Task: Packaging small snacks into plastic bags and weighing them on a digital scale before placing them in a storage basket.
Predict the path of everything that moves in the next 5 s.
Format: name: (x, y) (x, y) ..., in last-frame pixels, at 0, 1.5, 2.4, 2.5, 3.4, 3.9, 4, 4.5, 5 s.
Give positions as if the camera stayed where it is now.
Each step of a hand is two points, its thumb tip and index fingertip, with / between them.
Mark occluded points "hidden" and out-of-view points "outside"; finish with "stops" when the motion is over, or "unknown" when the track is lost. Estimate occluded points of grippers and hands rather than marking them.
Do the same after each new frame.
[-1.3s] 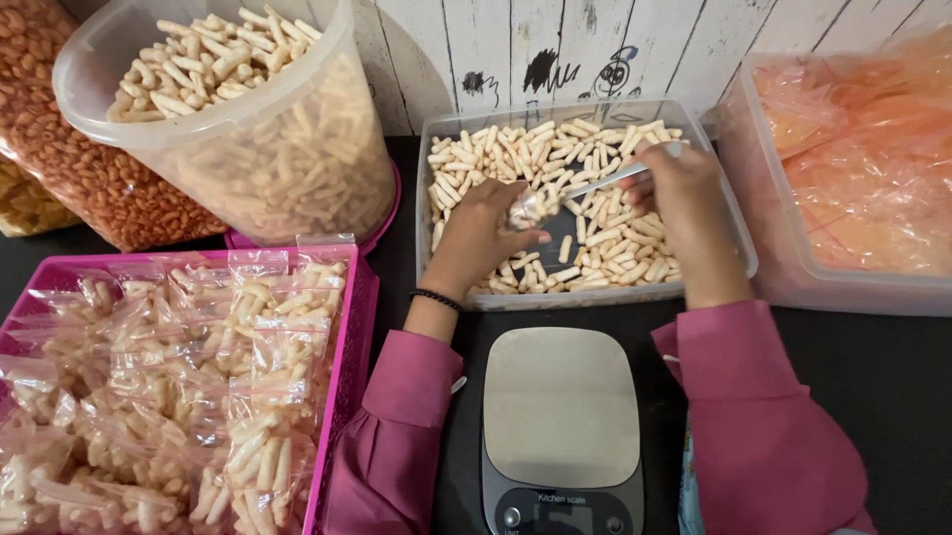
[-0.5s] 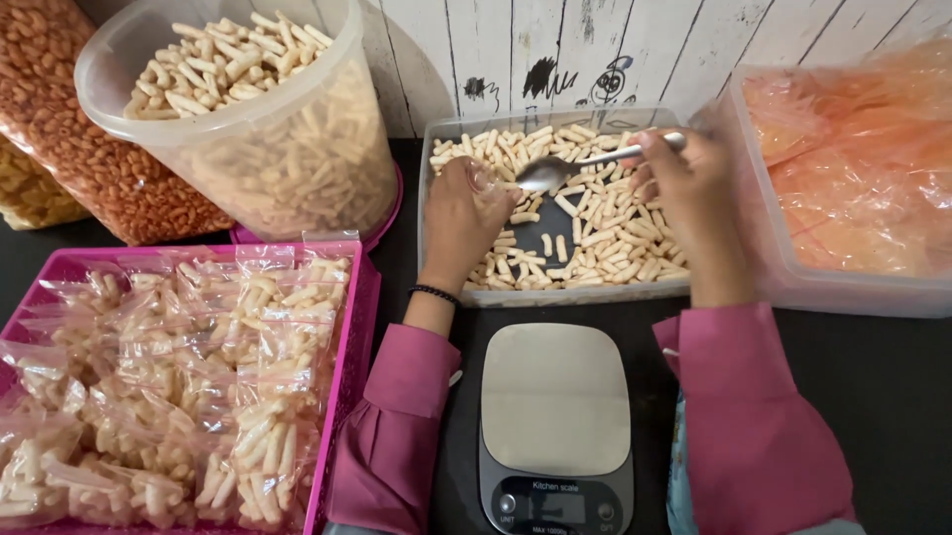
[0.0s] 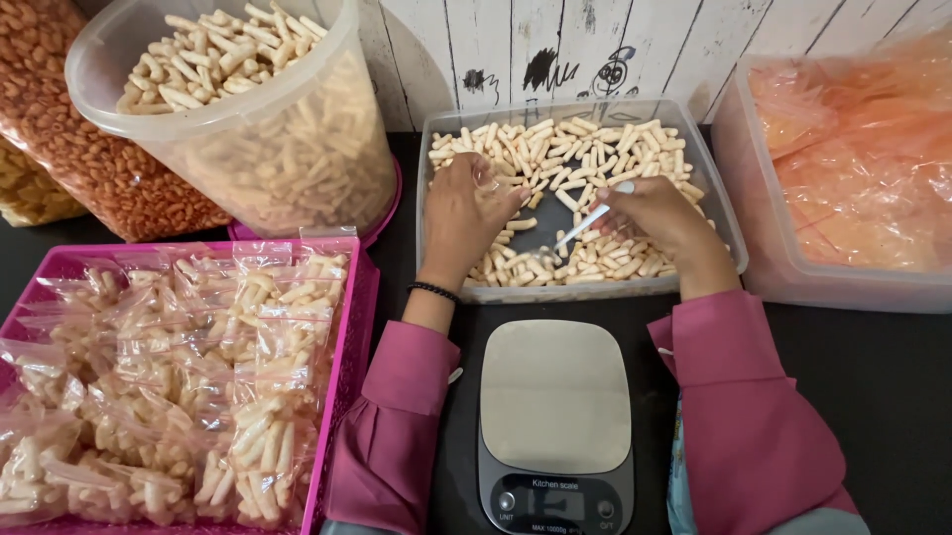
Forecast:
metal spoon: (580, 227) (586, 200) (612, 163) (605, 163) (579, 217) (598, 201) (604, 186) (596, 160) (612, 151)
small clear zip bag: (495, 184) (498, 193) (504, 196) (506, 197) (491, 190) (489, 190) (488, 191) (506, 203) (480, 184)
left hand: (530, 196)/(481, 167) (526, 209)/(488, 186) (531, 216)/(490, 189) (536, 222)/(495, 195) (522, 202)/(476, 176) (518, 201)/(474, 175) (514, 202)/(473, 178) (534, 225)/(495, 192) (526, 191)/(490, 171)
right hand: (599, 194)/(598, 205) (618, 172)/(612, 182) (673, 120)/(652, 142) (660, 118)/(640, 141) (611, 182)/(606, 191) (636, 157)/(631, 175) (659, 140)/(649, 162) (656, 121)/(639, 141) (676, 122)/(657, 140)

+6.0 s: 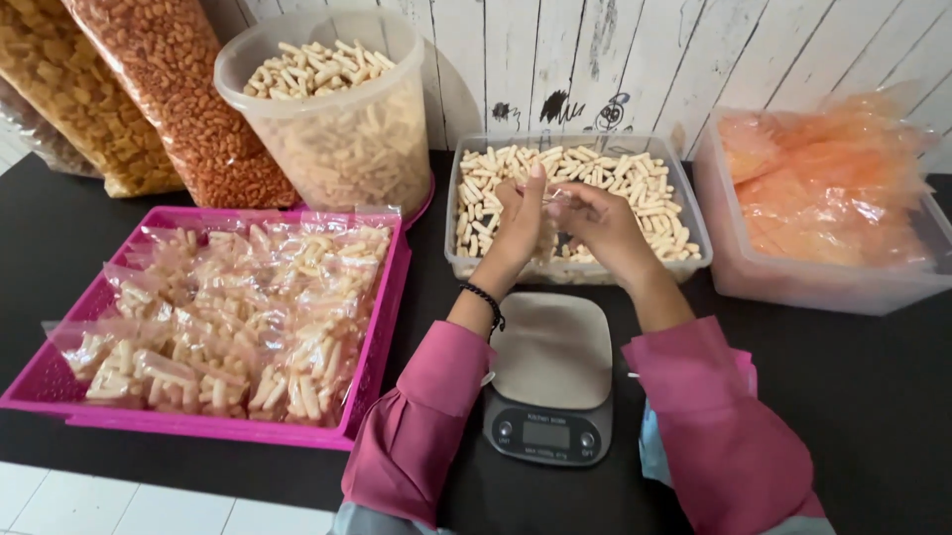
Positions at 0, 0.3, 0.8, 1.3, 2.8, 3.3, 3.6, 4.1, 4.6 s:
small clear zip bag: (550, 226) (559, 280) (547, 321) (533, 326) (564, 318) (457, 307) (317, 284) (305, 264) (339, 256)
left hand: (549, 162)/(536, 190) (548, 251)/(545, 244) (529, 289)/(519, 284) (440, 272)/(437, 276) (565, 294)/(560, 280) (444, 270)/(441, 266) (282, 252)/(282, 247) (282, 252)/(275, 248) (276, 235)/(270, 231)
right hand: (550, 214)/(553, 189) (570, 237)/(567, 239) (568, 277)/(567, 263) (649, 278)/(643, 276) (582, 289)/(580, 278) (492, 275)/(490, 273) (344, 260)/(344, 254) (325, 253)/(327, 254) (382, 237)/(375, 231)

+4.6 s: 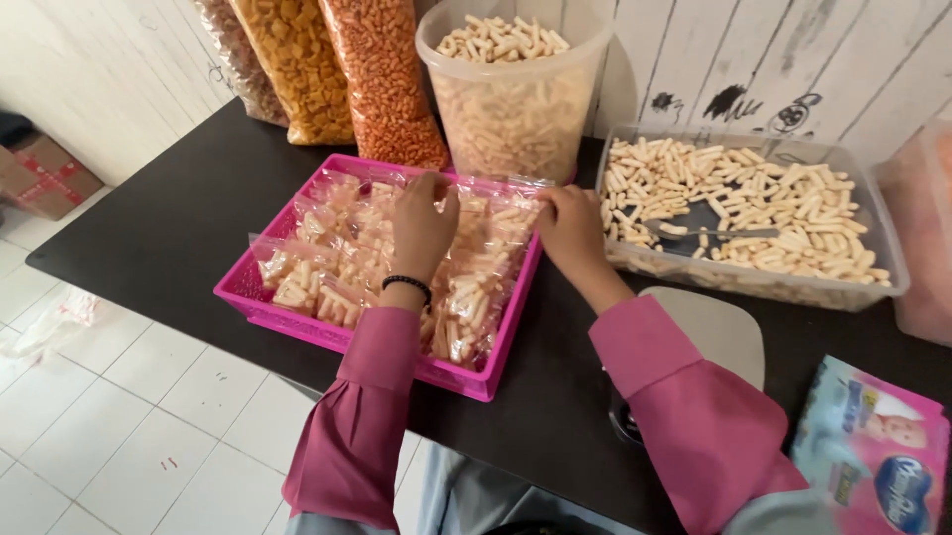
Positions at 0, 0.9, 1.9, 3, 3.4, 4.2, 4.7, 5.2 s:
left hand: (454, 190)/(449, 185) (945, 261)/(938, 252) outside outside outside outside outside outside
right hand: (544, 209)/(538, 201) outside outside outside outside outside outside outside

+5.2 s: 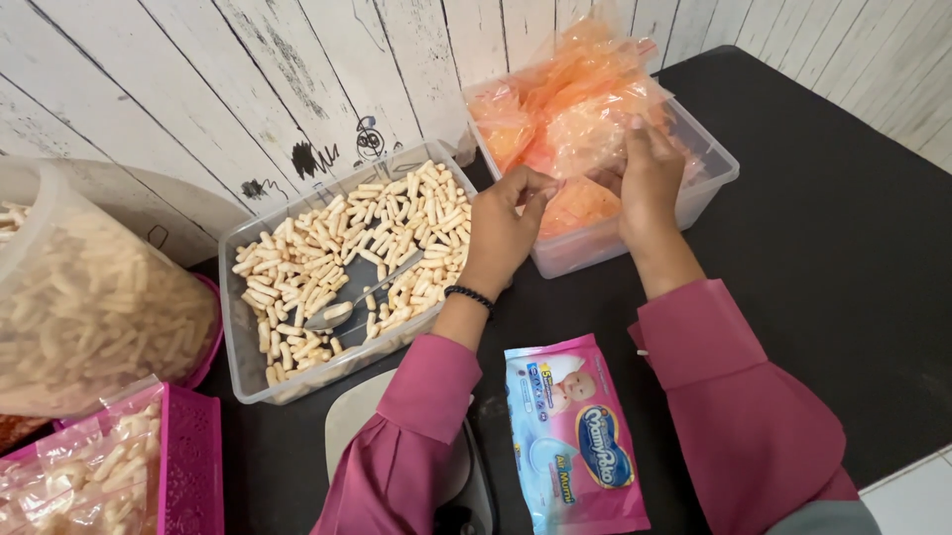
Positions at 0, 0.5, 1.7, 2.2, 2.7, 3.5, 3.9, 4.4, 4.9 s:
metal spoon: (363, 296) (363, 296) (363, 296) (363, 296) (363, 296) (363, 296) (363, 296) (377, 287) (346, 252)
small clear zip bag: (568, 193) (525, 176) (549, 168) (390, 198) (330, 258) (318, 257) (326, 275) (278, 280) (268, 283)
left hand: (553, 193)/(556, 184) (500, 180)/(499, 172) (531, 153)/(512, 154) (395, 191)/(375, 198) (319, 252)/(305, 255) (318, 278)/(278, 249) (347, 283)/(310, 240) (307, 267)/(256, 243) (293, 269)/(246, 247)
right hand: (638, 119)/(626, 118) (637, 121)/(633, 124) (583, 162)/(582, 163) (592, 149)/(620, 124) (343, 272)/(333, 246) (347, 247)/(336, 240) (329, 259)/(320, 256) (405, 271)/(403, 271) (360, 225)/(358, 224)

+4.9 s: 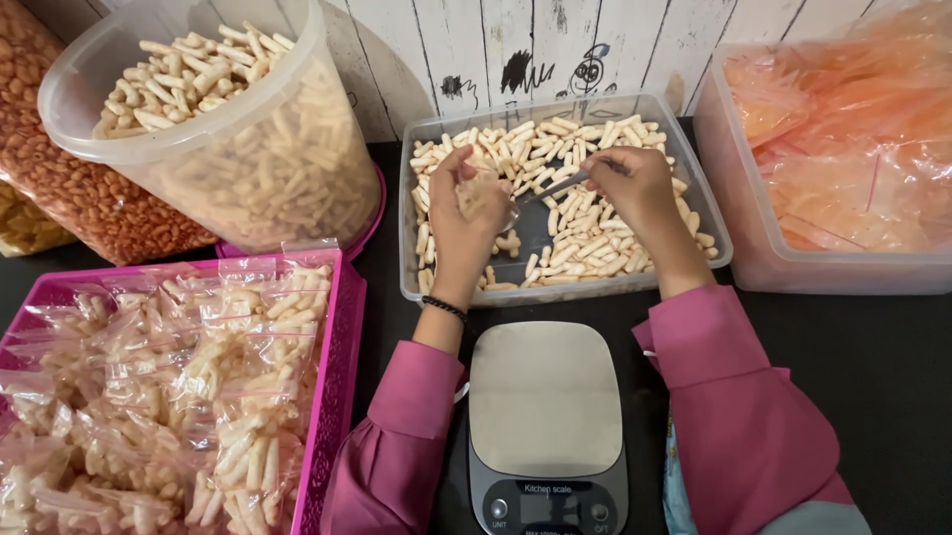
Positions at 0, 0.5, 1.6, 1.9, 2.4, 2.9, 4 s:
metal spoon: (553, 189) (542, 225) (563, 171) (547, 167) (571, 179) (564, 222) (542, 146)
small clear zip bag: (480, 195) (455, 189) (498, 211) (494, 210) (459, 191) (458, 191) (480, 193)
left hand: (511, 189)/(473, 150) (481, 186)/(447, 149) (515, 221)/(495, 175) (511, 222)/(490, 173) (476, 189)/(442, 154) (473, 196)/(442, 158) (495, 199)/(460, 158)
right hand: (587, 165)/(582, 164) (567, 195)/(563, 195) (619, 127)/(603, 141) (591, 133)/(582, 133) (622, 150)/(614, 150) (603, 176)/(603, 183) (609, 118)/(592, 111)

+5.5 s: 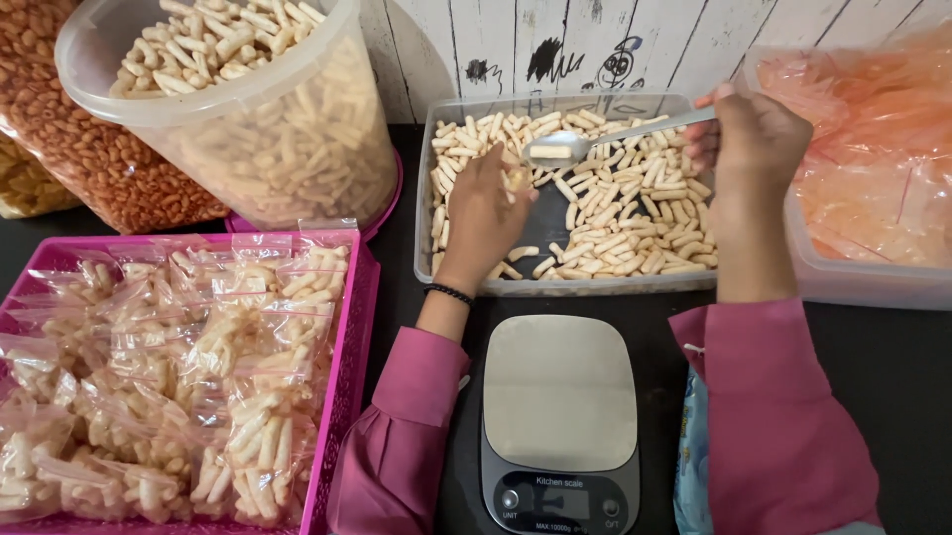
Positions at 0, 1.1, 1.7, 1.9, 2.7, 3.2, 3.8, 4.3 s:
metal spoon: (622, 135) (578, 236) stops
small clear zip bag: (513, 180) (514, 217) (560, 238) (582, 282) (549, 362) (549, 362) (551, 362) (463, 330)
left hand: (530, 191)/(502, 146) (545, 174)/(510, 191) (543, 208)/(538, 197) (557, 250)/(552, 238) (472, 332)/(462, 321) (449, 327)/(442, 323) (533, 342)/(519, 307) (426, 309)/(425, 302)
right hand: (719, 92)/(695, 105) (599, 182)/(597, 167) (581, 226)/(576, 203) (604, 238)/(604, 241) (650, 321)/(655, 319) (665, 320)/(663, 321) (553, 315)/(552, 306) (494, 287)/(494, 280)

